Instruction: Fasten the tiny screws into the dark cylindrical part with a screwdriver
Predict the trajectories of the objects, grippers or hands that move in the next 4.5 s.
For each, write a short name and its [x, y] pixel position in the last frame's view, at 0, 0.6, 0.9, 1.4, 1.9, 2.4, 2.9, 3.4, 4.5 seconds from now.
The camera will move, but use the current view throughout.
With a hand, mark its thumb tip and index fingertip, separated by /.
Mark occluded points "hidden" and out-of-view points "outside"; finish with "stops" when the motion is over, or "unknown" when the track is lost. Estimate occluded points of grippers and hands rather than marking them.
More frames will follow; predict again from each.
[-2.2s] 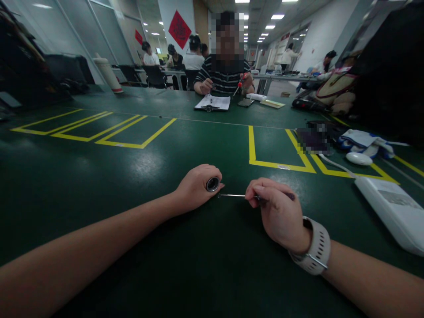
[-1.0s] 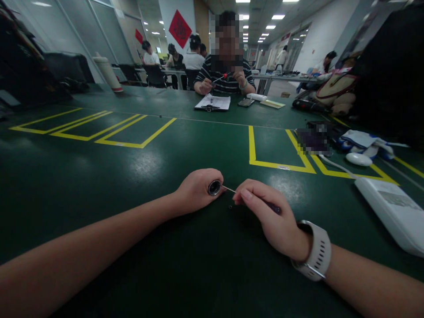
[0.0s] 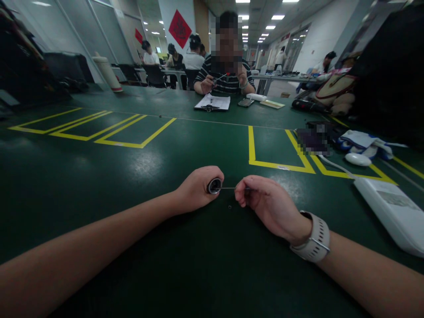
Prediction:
purple-handled screwdriver: [246, 188] [246, 184] [245, 184] [250, 182] [255, 182] [256, 186] [255, 187] [256, 192] [255, 185]
dark cylindrical part: [214, 185] [217, 182] [218, 181] [222, 174] stops
left hand: [218, 189]/[219, 188] [220, 191]/[225, 172] [217, 185]/[225, 168] [222, 184]/[225, 165] [223, 184]/[225, 165] [222, 188]/[226, 166] [224, 188]/[227, 164] [223, 187]/[225, 168] [222, 188]/[226, 169]
right hand: [244, 180]/[240, 191] [249, 176]/[242, 186] [246, 178]/[238, 188] [247, 176]/[239, 184] [249, 176]/[242, 185] [250, 179]/[246, 192] [248, 180]/[245, 193] [242, 185]/[237, 196] [254, 176]/[252, 188]

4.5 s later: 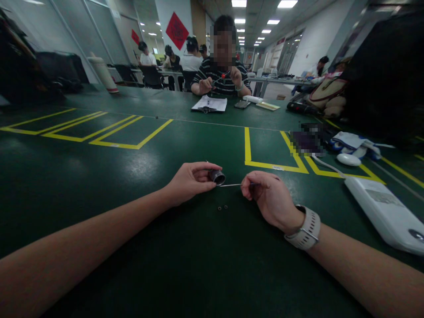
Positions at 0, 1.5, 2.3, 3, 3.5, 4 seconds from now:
purple-handled screwdriver: [249, 185] [237, 189] [231, 159] [274, 128] hidden hidden
dark cylindrical part: [217, 177] [209, 181] [240, 155] [258, 140] stops
dark cylindrical part: hidden hidden hidden hidden [303, 125] [304, 101]
left hand: [218, 188]/[222, 170] [217, 190]/[225, 176] [199, 160]/[202, 158] [204, 161]/[206, 162] [206, 160]/[208, 161] [209, 162]/[210, 162]
right hand: [248, 177]/[246, 188] [227, 189]/[219, 183] [229, 164]/[225, 161] [266, 130]/[265, 125] [302, 116]/[306, 112] [289, 106]/[298, 99]

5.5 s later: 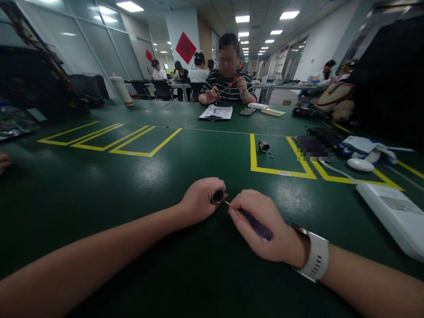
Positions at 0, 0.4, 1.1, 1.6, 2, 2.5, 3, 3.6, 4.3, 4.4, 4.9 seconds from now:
purple-handled screwdriver: [250, 220] [251, 223] [255, 209] [251, 195] [251, 194] [254, 198] [256, 205] [257, 201] [257, 198] [258, 196] [251, 193]
right hand: [233, 215]/[231, 220] [233, 216]/[232, 224] [238, 198]/[234, 211] [245, 186]/[242, 196] [242, 189]/[240, 199] [240, 191]/[237, 201] [239, 196]/[237, 208] [241, 192]/[238, 205] [243, 190]/[239, 202] [242, 190]/[238, 202] [244, 188]/[242, 198]

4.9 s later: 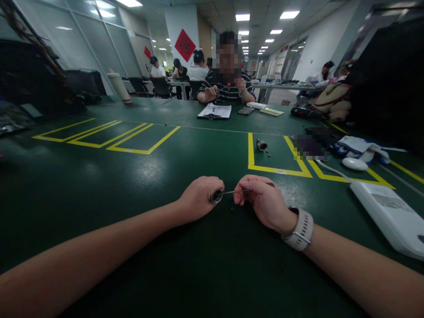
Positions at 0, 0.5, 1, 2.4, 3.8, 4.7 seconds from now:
purple-handled screwdriver: [248, 190] [248, 191] [250, 196] [247, 192] [260, 190] [258, 190]
dark cylindrical part: [217, 195] [215, 194] [214, 194] [215, 194] [215, 198] [211, 185]
left hand: [218, 195]/[219, 198] [217, 194]/[219, 197] [220, 194]/[218, 196] [221, 194]/[219, 197] [226, 199]/[226, 201] [224, 186]/[215, 183]
right hand: [241, 184]/[238, 194] [242, 185]/[240, 195] [235, 190]/[231, 199] [239, 181]/[237, 195] [246, 176]/[252, 193] [241, 177]/[245, 197]

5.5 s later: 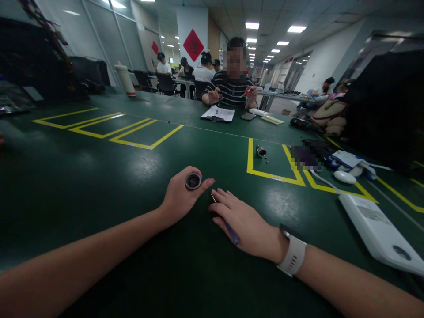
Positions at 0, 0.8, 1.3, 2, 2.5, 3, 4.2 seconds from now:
purple-handled screwdriver: [227, 224] [254, 191] [253, 199] [239, 234] [235, 240] [233, 239] [251, 204]
dark cylindrical part: [193, 181] [208, 195] [209, 190] [210, 194] [209, 199] [210, 200] [205, 188]
left hand: [213, 181]/[202, 182] [210, 205]/[218, 185] [214, 198]/[215, 181] [216, 202]/[218, 187] [213, 201]/[218, 192] [214, 202]/[220, 193] [214, 197]/[209, 180]
right hand: [216, 225]/[209, 215] [240, 185]/[236, 199] [235, 195]/[236, 209] [222, 219]/[216, 218] [220, 223]/[215, 223] [218, 222]/[210, 221] [233, 198]/[231, 216]

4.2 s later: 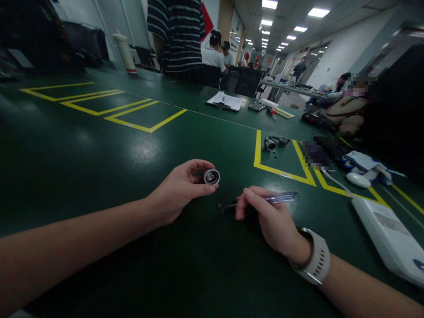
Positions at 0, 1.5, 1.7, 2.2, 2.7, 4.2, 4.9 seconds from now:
purple-handled screwdriver: [265, 201] [264, 227] [266, 228] [268, 230] [261, 230] [278, 214] [259, 209]
dark cylindrical part: [211, 178] [222, 187] [222, 185] [222, 186] [221, 188] [214, 182] [216, 179]
left hand: [220, 188]/[215, 169] [226, 195]/[227, 179] [226, 195]/[226, 177] [226, 198]/[226, 177] [226, 199]/[227, 179] [221, 189]/[221, 171] [222, 189]/[219, 170]
right hand: [245, 191]/[239, 211] [238, 208]/[230, 212] [239, 208]/[230, 213] [239, 209]/[234, 212] [236, 209]/[231, 212] [248, 198]/[243, 215] [233, 195]/[234, 217]

